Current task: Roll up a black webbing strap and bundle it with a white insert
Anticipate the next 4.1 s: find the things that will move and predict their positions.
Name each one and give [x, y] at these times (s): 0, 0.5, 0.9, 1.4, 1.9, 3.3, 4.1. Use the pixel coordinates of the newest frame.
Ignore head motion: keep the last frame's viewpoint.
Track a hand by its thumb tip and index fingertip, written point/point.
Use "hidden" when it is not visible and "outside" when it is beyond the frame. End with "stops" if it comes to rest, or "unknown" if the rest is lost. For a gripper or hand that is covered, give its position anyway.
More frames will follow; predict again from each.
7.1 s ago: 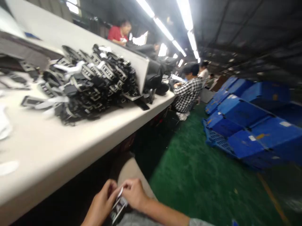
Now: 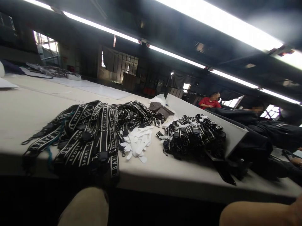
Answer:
black lettered webbing strap: [114, 149] [114, 149] [114, 149] [114, 138] [113, 137] [184, 183] [144, 221]

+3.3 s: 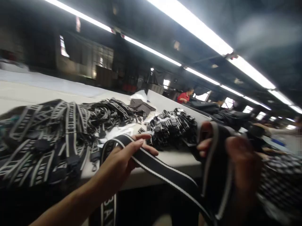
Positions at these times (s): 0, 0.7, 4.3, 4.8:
black lettered webbing strap: [163, 171] [129, 217] [130, 199] [152, 209]
left hand: [141, 139]/[148, 138] [150, 202]/[156, 217] unknown

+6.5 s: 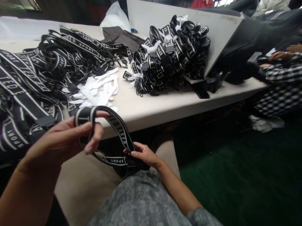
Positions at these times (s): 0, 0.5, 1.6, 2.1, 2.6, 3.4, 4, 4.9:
black lettered webbing strap: [116, 129] [117, 144] [119, 145] [113, 132] [109, 132] [135, 136] [146, 140] [127, 116]
left hand: [91, 127]/[105, 116] [109, 129]/[112, 119] [126, 125]/[129, 121] [111, 100]/[114, 101] [101, 95]/[105, 94] unknown
right hand: [132, 154]/[127, 148] [138, 167]/[137, 156] [137, 165]/[139, 165] [132, 153]/[127, 155] [128, 156]/[124, 157] [133, 134]/[136, 134] [147, 120]/[146, 114] [128, 106]/[131, 104]

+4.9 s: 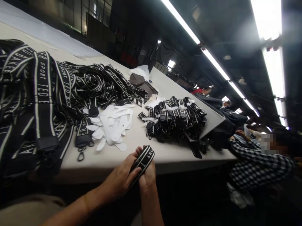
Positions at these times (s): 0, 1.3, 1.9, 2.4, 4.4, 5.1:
black lettered webbing strap: [142, 163] [159, 169] [151, 157] [133, 139] [130, 132] [134, 146]
white insert strip: hidden hidden hidden hidden [122, 92] [128, 137]
left hand: [138, 167]/[141, 160] [147, 190]/[154, 176] [141, 173]/[147, 158] [126, 151]/[130, 143] [121, 140]/[128, 135] [134, 147]/[135, 147]
right hand: [146, 152]/[145, 148] [157, 161]/[154, 159] [154, 146]/[150, 152] [133, 127]/[136, 134] [125, 98]/[127, 103] [139, 153]/[137, 152]

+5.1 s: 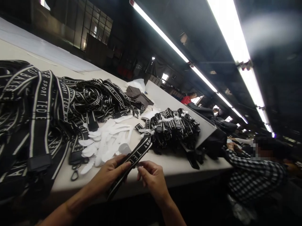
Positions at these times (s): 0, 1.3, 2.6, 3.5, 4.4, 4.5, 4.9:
black lettered webbing strap: [133, 161] outside outside outside outside outside outside
white insert strip: [126, 151] outside outside outside outside outside outside
left hand: [133, 161]/[133, 162] outside outside outside outside outside outside
right hand: [138, 167]/[135, 167] outside outside outside outside outside outside

